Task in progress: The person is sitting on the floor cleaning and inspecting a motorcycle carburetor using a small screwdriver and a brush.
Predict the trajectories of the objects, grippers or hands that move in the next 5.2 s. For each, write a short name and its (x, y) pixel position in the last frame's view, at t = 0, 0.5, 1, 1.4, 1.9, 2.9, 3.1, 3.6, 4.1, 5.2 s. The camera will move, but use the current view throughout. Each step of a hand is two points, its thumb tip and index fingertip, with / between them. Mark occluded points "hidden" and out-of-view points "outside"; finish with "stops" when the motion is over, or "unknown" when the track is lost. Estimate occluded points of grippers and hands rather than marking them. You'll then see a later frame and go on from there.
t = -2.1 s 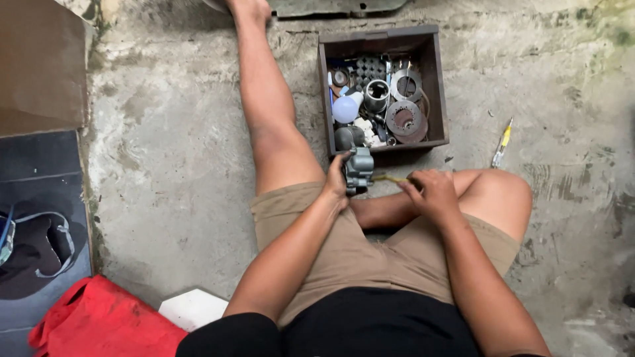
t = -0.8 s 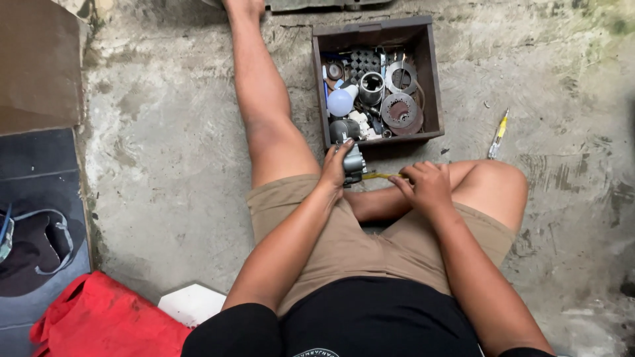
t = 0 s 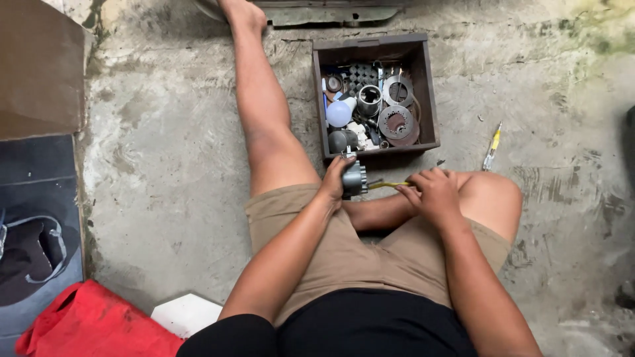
grey metal carburetor: (353, 177) (346, 167) (339, 162) (339, 163) (349, 166) (359, 170) (355, 167) (353, 173) (349, 170) (353, 176)
small yellow-handled brush: (401, 184) (375, 185) (367, 177) (371, 176) (399, 181) (402, 182) (389, 191) (396, 189) (400, 183) (399, 192)
left hand: (353, 152)/(353, 156) (331, 151)/(336, 143) (327, 152)/(326, 148) (321, 150)/(328, 149) (333, 152)/(342, 138) (359, 162)/(354, 141) (356, 157)/(349, 139) (349, 150)/(346, 142) (338, 146)/(350, 148) (352, 153)/(354, 153)
right hand: (395, 188)/(405, 183) (379, 193)/(379, 191) (372, 187)/(374, 193) (375, 184)/(376, 189) (399, 178)/(395, 189) (392, 186)/(403, 182) (386, 190)/(396, 193) (388, 193)/(400, 189) (403, 187)/(405, 185) (399, 194)/(402, 193)

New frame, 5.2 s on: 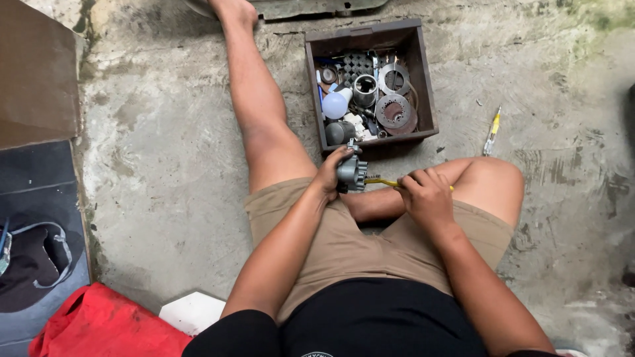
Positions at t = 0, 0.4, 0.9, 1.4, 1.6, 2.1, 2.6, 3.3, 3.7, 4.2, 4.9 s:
grey metal carburetor: (352, 171) (351, 171) (357, 167) (352, 160) (353, 160) (353, 158) (352, 158) (353, 158) (352, 160) (360, 165) (362, 169)
small yellow-handled brush: (399, 184) (394, 187) (395, 194) (396, 184) (392, 186) (393, 179) (396, 181) (394, 181) (393, 178) (399, 175) (382, 187)
left hand: (350, 148)/(353, 148) (350, 147)/(348, 144) (354, 154)/(352, 138) (346, 147)/(343, 134) (348, 144)/(342, 132) (348, 144)/(347, 132) (347, 143)/(353, 131) (345, 142)/(348, 133) (344, 146)/(347, 138) (361, 165)/(360, 140) (364, 157)/(363, 153)
right hand: (399, 186)/(402, 185) (393, 191)/(396, 189) (395, 190)/(393, 203) (397, 187)/(396, 190) (394, 187)/(392, 188) (394, 183)/(391, 183) (392, 186)/(394, 182) (395, 180)/(393, 183) (390, 181)/(387, 176) (396, 175)/(390, 174) (386, 187)/(386, 182)

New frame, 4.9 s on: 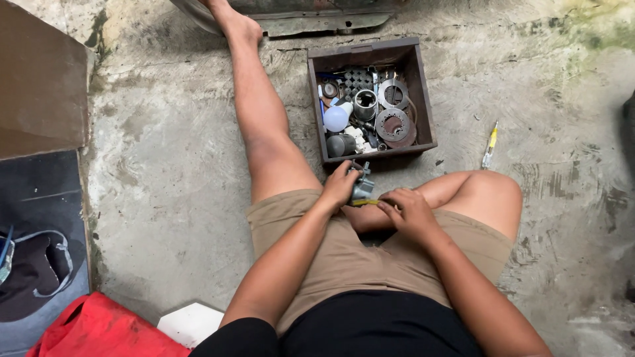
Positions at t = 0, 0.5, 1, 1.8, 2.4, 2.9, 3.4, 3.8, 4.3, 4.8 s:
small yellow-handled brush: (380, 202) (382, 198) (381, 199) (392, 189) (393, 189) (395, 180) (391, 182) (397, 172) (390, 171) (378, 182)
left hand: (363, 173)/(362, 169) (364, 172)/(359, 169) (368, 173)/(357, 173) (356, 165)/(357, 172) (352, 159)/(356, 168) (363, 166)/(363, 178) (353, 157)/(356, 182) (349, 155)/(353, 181) (351, 155)/(350, 183) (347, 157)/(352, 167)
right hand: (384, 202)/(384, 198) (385, 199)/(385, 196) (383, 201)/(384, 198) (394, 191)/(393, 188) (393, 190)/(391, 189) (390, 182)/(396, 182) (387, 183)/(393, 179) (390, 173)/(397, 171) (385, 174)/(388, 174) (380, 187)/(379, 185)

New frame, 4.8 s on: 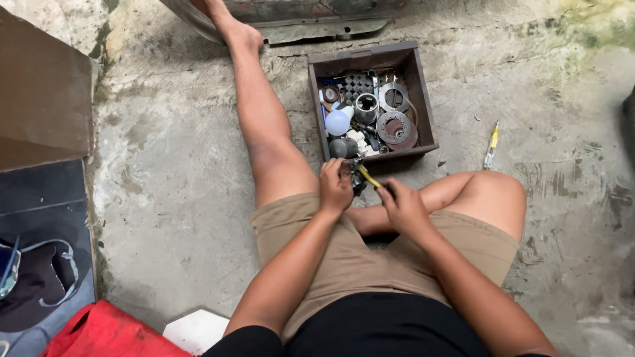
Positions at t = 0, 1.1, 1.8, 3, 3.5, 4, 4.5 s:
grey metal carburetor: (355, 178) (358, 182) (361, 182) (358, 182) (361, 191) (357, 186) (352, 189)
small yellow-handled brush: (378, 185) (375, 199) (376, 197) (373, 200) (371, 206) (371, 207) (373, 212)
left hand: (347, 161)/(352, 171) (358, 174)/(358, 176) (364, 183)/(362, 175) (358, 176)/(356, 179) (361, 182)/(357, 184) (366, 184)/(356, 186) (365, 186)/(352, 192)
right hand: (381, 190)/(379, 188) (377, 201)/(381, 203) (375, 201)/(384, 204) (376, 206)/(385, 210) (371, 206)/(377, 213) (372, 206)/(376, 214) (373, 212)/(368, 217)

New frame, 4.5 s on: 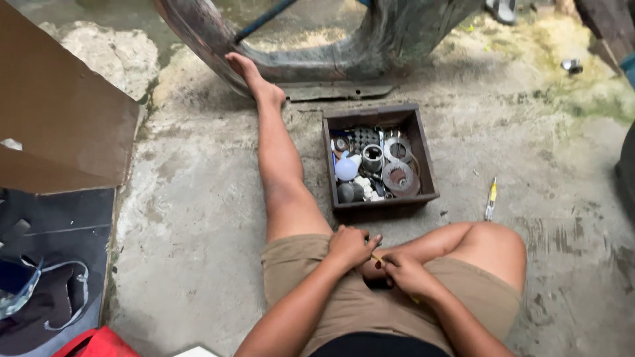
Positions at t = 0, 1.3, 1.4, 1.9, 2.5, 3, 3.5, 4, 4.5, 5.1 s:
small yellow-handled brush: (384, 264) (383, 264) (388, 267) (386, 266) (388, 268) (383, 262) (386, 255) (408, 269) (392, 271) (396, 270)
left hand: (377, 238)/(364, 243) (381, 241)/(371, 247) (382, 241)/(370, 247) (382, 243)/(371, 247) (380, 243)/(373, 246) (378, 240)/(371, 243) (373, 234)/(371, 234) (352, 219)/(364, 218) (360, 234)/(369, 216) (376, 242)/(374, 216)
right hand: (384, 264)/(380, 269) (380, 265)/(378, 264) (385, 269)/(383, 268) (385, 270)/(385, 272) (384, 269)/(384, 272) (381, 265)/(382, 267) (385, 259)/(385, 262) (406, 278)/(402, 270) (393, 286)/(387, 262) (395, 282)/(392, 268)

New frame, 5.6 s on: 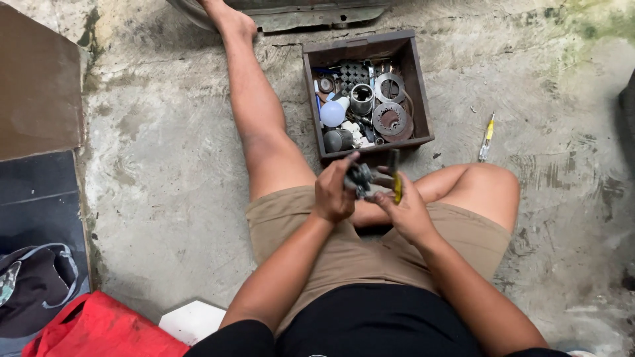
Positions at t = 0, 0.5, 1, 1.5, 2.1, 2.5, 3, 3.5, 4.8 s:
grey metal carburetor: (360, 180) (385, 198) (367, 192) (372, 184) (383, 198) (370, 186) (361, 188) (360, 190) (356, 188)
small yellow-handled brush: (397, 185) (443, 213) (412, 197) (422, 192) (423, 174) (416, 194) (388, 210) stops
left hand: (352, 189)/(359, 154) (359, 206)/(350, 153) (348, 182)/(364, 164) (358, 180)/(361, 164) (377, 208)/(386, 182) (358, 179)/(373, 158) (360, 178)/(367, 170) (365, 181)/(369, 170) (355, 181)/(363, 171)
right hand: (374, 196)/(381, 170) (418, 201)/(409, 185) (406, 206)/(405, 184) (404, 191)/(404, 185) (408, 182)/(405, 174) (415, 206)/(415, 173) (400, 227)/(391, 215) (402, 222)/(387, 208) (396, 217)/(382, 206)

